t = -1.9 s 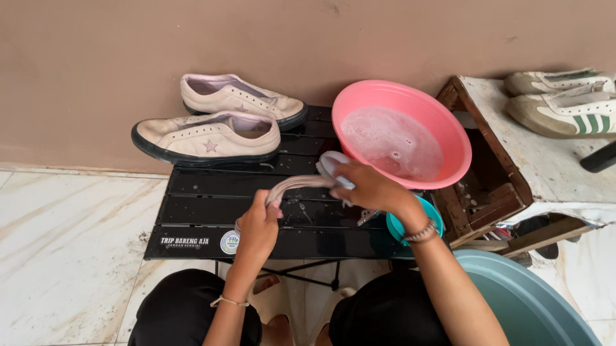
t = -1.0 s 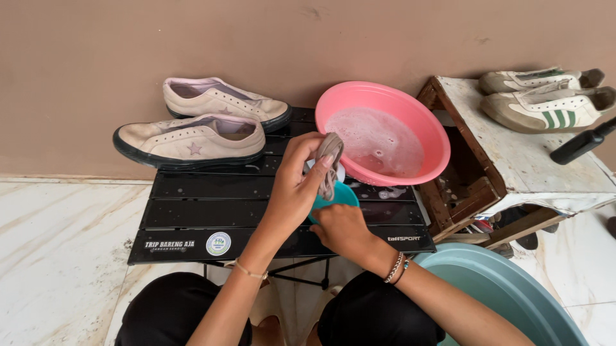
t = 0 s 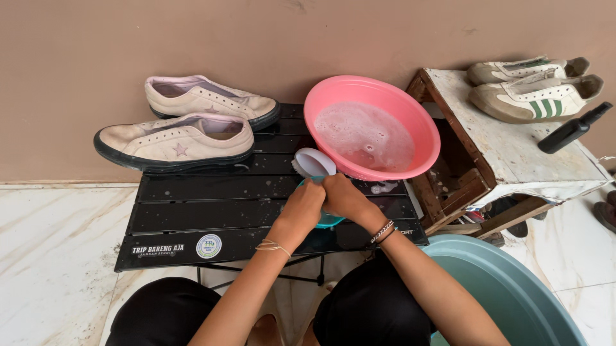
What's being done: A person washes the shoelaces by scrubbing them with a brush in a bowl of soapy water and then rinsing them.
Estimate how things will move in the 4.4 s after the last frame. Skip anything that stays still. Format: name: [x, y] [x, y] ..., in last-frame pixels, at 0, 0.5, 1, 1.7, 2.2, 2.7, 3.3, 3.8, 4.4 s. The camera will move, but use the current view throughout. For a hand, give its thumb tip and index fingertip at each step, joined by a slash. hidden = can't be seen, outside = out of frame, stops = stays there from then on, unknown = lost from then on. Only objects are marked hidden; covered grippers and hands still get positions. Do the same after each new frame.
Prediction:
bunch of pale pink shoelaces: [329, 184] [324, 167] [259, 191] [278, 198] [271, 196] [277, 199] [268, 214] [269, 212] [266, 219]
pale blue scrub brush: [314, 163] [301, 164] [291, 164] [285, 160] [299, 134] [344, 131] [243, 172] [257, 167] [254, 187]
left hand: [316, 199]/[315, 186] [322, 157]/[324, 143] [242, 204]/[234, 205] [280, 215]/[279, 219] [254, 203]/[248, 201] [258, 209]/[248, 215] [243, 218]/[243, 228] [244, 219]/[240, 229] [243, 221]/[238, 226]
right hand: [325, 202]/[322, 197] [320, 190]/[316, 176] [289, 175]/[286, 165] [299, 165]/[299, 145] [312, 128]/[314, 119] [341, 137]/[346, 131] [247, 184]/[255, 177] [257, 184]/[261, 175] [250, 192]/[255, 181]

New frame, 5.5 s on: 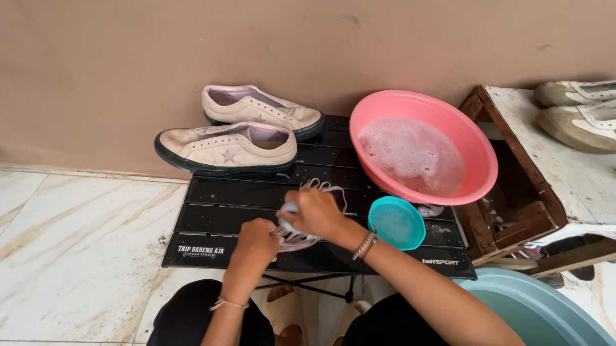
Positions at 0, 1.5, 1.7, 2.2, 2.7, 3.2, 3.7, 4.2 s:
bunch of pale pink shoelaces: [298, 237] [306, 214] [306, 205] [317, 212] [309, 226] [309, 227] [298, 203] [303, 222]
pale blue scrub brush: [292, 216] [317, 189] [341, 169] [399, 150] [315, 202] [317, 203] [315, 232] [310, 200]
left hand: [276, 237]/[274, 232] [291, 241]/[288, 234] [293, 204]/[285, 197] [308, 257]/[311, 249] [286, 255]/[288, 255] [284, 258]/[281, 260] [288, 258]/[288, 260] [291, 257]/[286, 255]
right hand: [286, 210]/[293, 201] [313, 195]/[320, 186] [335, 164]/[343, 160] [387, 156]/[394, 149] [307, 212]/[316, 207] [311, 215]/[313, 208] [300, 232]/[308, 230] [307, 211]/[313, 205]

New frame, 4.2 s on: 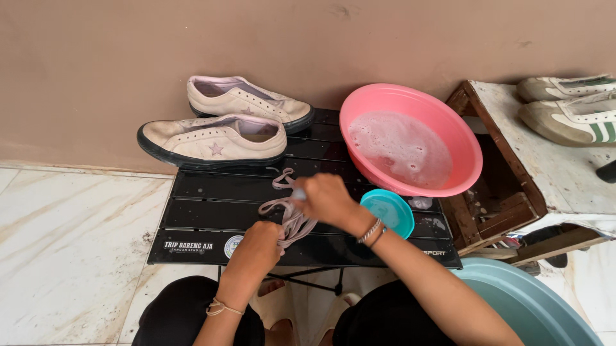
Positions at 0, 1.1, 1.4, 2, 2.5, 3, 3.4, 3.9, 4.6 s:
bunch of pale pink shoelaces: [292, 217] [303, 204] [280, 203] [278, 212] [288, 210] [291, 194] [298, 193] [290, 205] [286, 210]
pale blue scrub brush: [299, 195] [388, 156] [299, 185] [280, 190] [325, 169] [325, 169] [325, 169] [312, 183] [294, 186]
left hand: [280, 253]/[275, 251] [305, 227]/[299, 226] [266, 215]/[266, 211] [267, 233]/[255, 216] [283, 206]/[281, 213] [286, 199]/[294, 206] [292, 200]/[292, 211] [279, 219]/[272, 219] [278, 231]/[262, 213]
right hand: [296, 206]/[302, 200] [380, 156]/[384, 152] [292, 185]/[296, 176] [272, 199]/[280, 191] [298, 230]/[277, 183] [280, 172]/[288, 175] [290, 168]/[297, 170] [307, 179]/[313, 171] [283, 196]/[295, 186]

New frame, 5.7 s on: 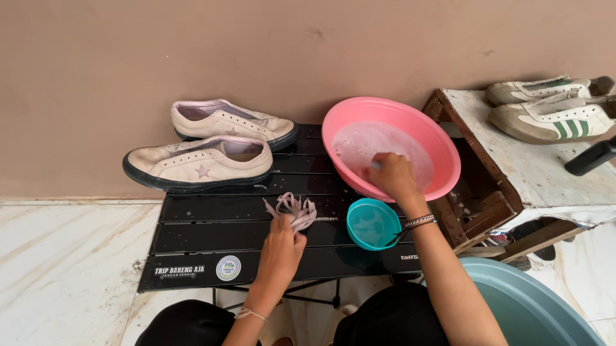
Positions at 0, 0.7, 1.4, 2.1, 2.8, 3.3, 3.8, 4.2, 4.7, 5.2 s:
bunch of pale pink shoelaces: [295, 210] [285, 227] [296, 209] [289, 229] [292, 231] [288, 234] [283, 230] [283, 226] [286, 230] [282, 235]
pale blue scrub brush: [375, 165] [289, 203] [327, 180] [293, 195] [296, 199] [303, 218] [287, 232] [295, 244] [296, 204] [288, 218]
left hand: [294, 238]/[293, 227] [270, 242]/[273, 236] [284, 238]/[294, 235] [283, 253]/[278, 246] [281, 255]/[277, 249] [275, 258]/[274, 250] [278, 253]/[274, 251] [278, 254]/[272, 255] [276, 253]/[271, 253] [265, 257]/[269, 263]
right hand: [368, 168]/[371, 169] [281, 211]/[292, 203] [317, 163]/[328, 172] [284, 204]/[299, 198] [286, 208]/[299, 200] [287, 220]/[300, 216] [283, 233]/[294, 226] [282, 241]/[288, 232] [289, 212]/[296, 203] [275, 220]/[286, 215]

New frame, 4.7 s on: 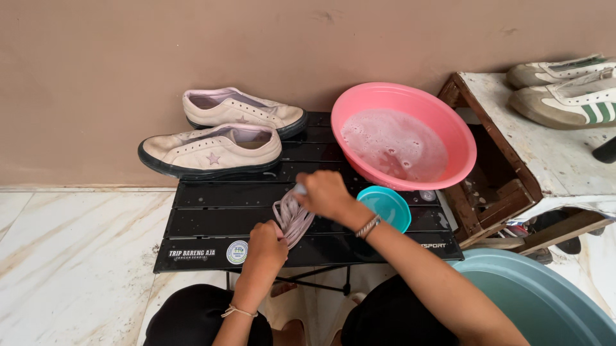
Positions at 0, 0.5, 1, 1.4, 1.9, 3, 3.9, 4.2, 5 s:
bunch of pale pink shoelaces: [293, 217] [288, 222] [284, 220] [293, 213] [291, 202] [361, 176] [318, 222] stops
pale blue scrub brush: [301, 191] [293, 205] [293, 203] [321, 172] [335, 178] stops
small teal bowl: [383, 210] [383, 210] [383, 210] [383, 210] [383, 210] [383, 210] [328, 219] stops
left hand: [283, 239]/[278, 240] [272, 243]/[276, 248] [269, 242]/[273, 244] [297, 246]/[274, 229] [269, 204]/[279, 208] [347, 235]/[349, 206] [304, 243]/[306, 233] [313, 229]/[308, 222] [312, 223]/[310, 215]
right hand: [295, 199]/[302, 190] [281, 207]/[292, 202] [284, 209]/[299, 203] [312, 174]/[326, 170] [298, 205]/[286, 195] [336, 168]/[342, 181] [326, 225]/[323, 218] [325, 229]/[326, 221] [329, 232]/[326, 225]

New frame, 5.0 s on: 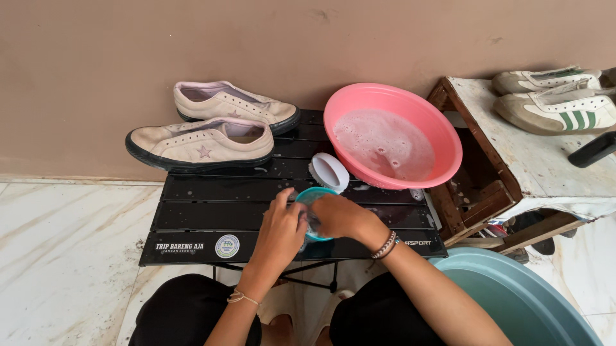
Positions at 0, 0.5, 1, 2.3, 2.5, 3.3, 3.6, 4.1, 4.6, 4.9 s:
bunch of pale pink shoelaces: [312, 221] [312, 219] [318, 206] [269, 208] [266, 208] [256, 207] [258, 204] [266, 186] [321, 174] [320, 207]
pale blue scrub brush: [329, 172] [329, 172] [329, 172] [308, 169] [289, 165] [271, 185] [271, 194] [289, 187] [292, 184] [294, 182]
left hand: [304, 217]/[302, 209] [308, 216]/[298, 211] [305, 213]/[302, 204] [256, 204]/[251, 201] [253, 206]/[247, 203] [239, 210]/[232, 206] [239, 212]/[234, 207] [251, 192]/[251, 182] [304, 190]/[305, 160] [307, 222]/[310, 206]
right hand: [320, 227]/[317, 220] [320, 225]/[316, 218] [331, 207]/[321, 187] [311, 174]/[316, 161] [290, 169]/[291, 155] [270, 195]/[266, 194] [265, 205]/[265, 203] [288, 197]/[277, 166] [332, 171]/[319, 158] [326, 217]/[316, 203]

